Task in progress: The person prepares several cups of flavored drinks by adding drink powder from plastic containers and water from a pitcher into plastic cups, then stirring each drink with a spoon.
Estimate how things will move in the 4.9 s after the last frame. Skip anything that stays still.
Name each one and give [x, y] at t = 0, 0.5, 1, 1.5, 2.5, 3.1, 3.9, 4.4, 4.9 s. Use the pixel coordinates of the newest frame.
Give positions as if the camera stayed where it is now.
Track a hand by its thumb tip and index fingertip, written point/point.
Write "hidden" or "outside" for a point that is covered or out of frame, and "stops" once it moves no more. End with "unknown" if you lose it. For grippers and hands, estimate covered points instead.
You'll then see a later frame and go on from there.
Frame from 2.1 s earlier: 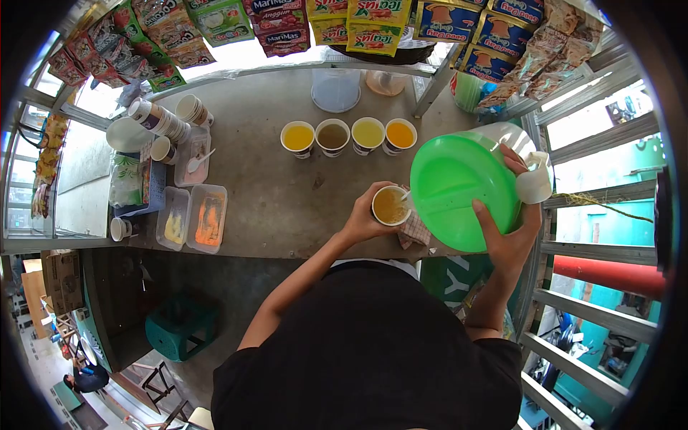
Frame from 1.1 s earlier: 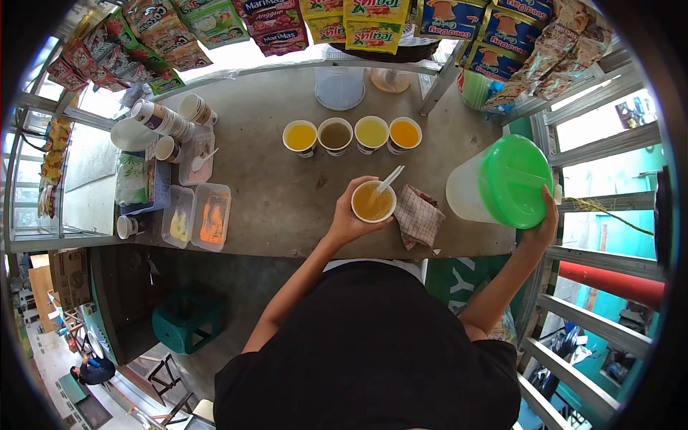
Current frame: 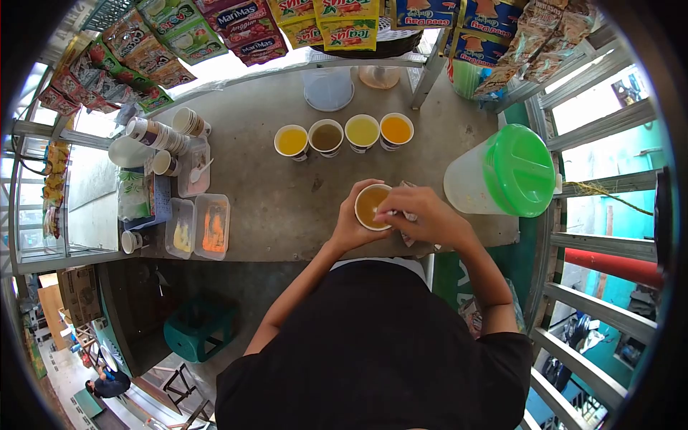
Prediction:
white plastic spoons: [380, 213] [375, 199] [375, 210] [378, 203] [378, 200] [379, 201] [364, 210] [371, 202] [367, 212]
left hand: [394, 228]/[380, 182] [391, 223]/[372, 178] [388, 223]/[370, 179] [387, 220]/[370, 178] [386, 220]/[369, 178] stops
right hand: [384, 219]/[382, 210] [377, 207]/[382, 201] [375, 210]/[375, 204] [381, 200]/[381, 197] [385, 195]/[386, 192] [387, 194]/[386, 193] [382, 227]/[377, 217] [382, 226]/[374, 210] [377, 226]/[372, 215]

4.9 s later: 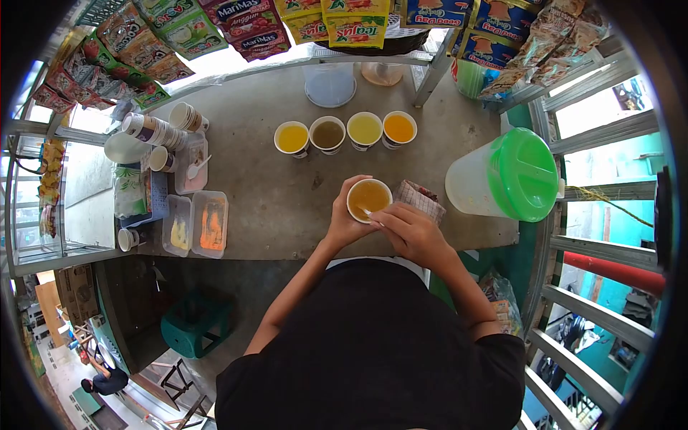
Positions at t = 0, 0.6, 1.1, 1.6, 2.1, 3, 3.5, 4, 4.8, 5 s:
white plastic spoons: [370, 214] [369, 217] [375, 208] [376, 207] [372, 217] [377, 200] [380, 206] [374, 211] [376, 199] [374, 202]
right hand: [380, 228]/[375, 217] [380, 232]/[378, 223] [387, 229]/[380, 217] [386, 225]/[381, 214] [384, 227]/[380, 220] [389, 217]/[385, 205] [393, 216]/[386, 205] [390, 223]/[383, 212] stops

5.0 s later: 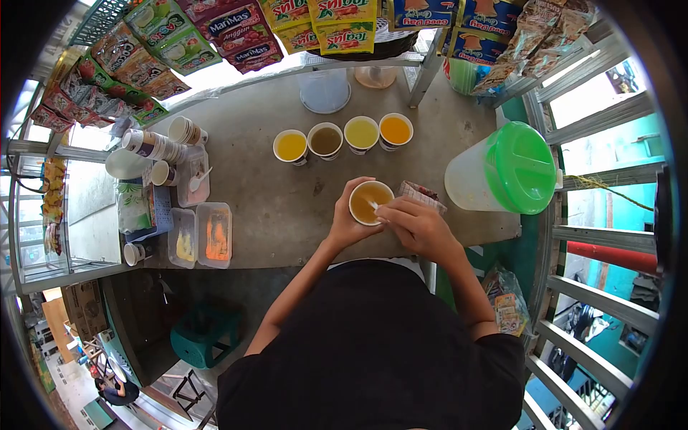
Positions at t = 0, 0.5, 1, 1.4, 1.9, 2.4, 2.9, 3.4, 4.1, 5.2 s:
right hand: [389, 225]/[381, 213] [388, 214]/[380, 203] [388, 210]/[381, 202] [385, 223]/[378, 215] [386, 223]/[378, 217] [386, 218]/[378, 209] [392, 216]/[383, 206] [385, 223]/[377, 213] [390, 210]/[383, 200] [385, 209]/[377, 198]

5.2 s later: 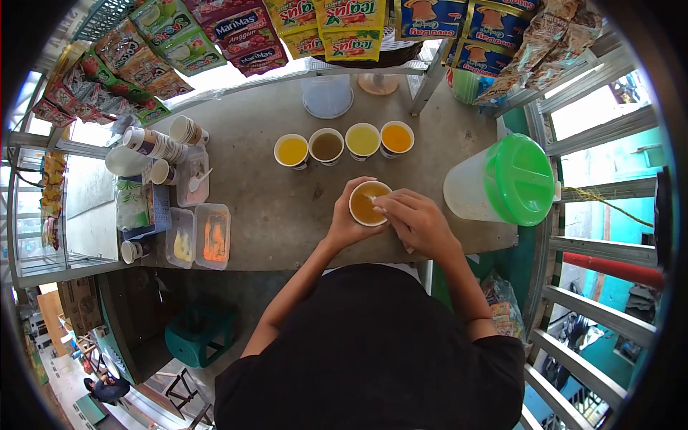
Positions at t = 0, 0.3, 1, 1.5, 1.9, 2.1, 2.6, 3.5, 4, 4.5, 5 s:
white plastic spoons: [375, 201] [376, 215] [379, 201] [377, 199] [379, 200] [374, 203] [371, 202] [379, 203] [376, 204] stops

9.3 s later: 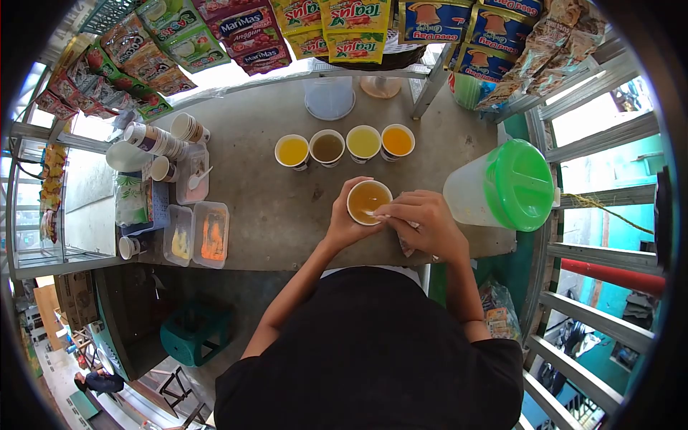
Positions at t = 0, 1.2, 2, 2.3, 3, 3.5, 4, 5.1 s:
white plastic spoons: [372, 213] [366, 203] [376, 199] [375, 213] [369, 204] [368, 213] [371, 218] [370, 200]

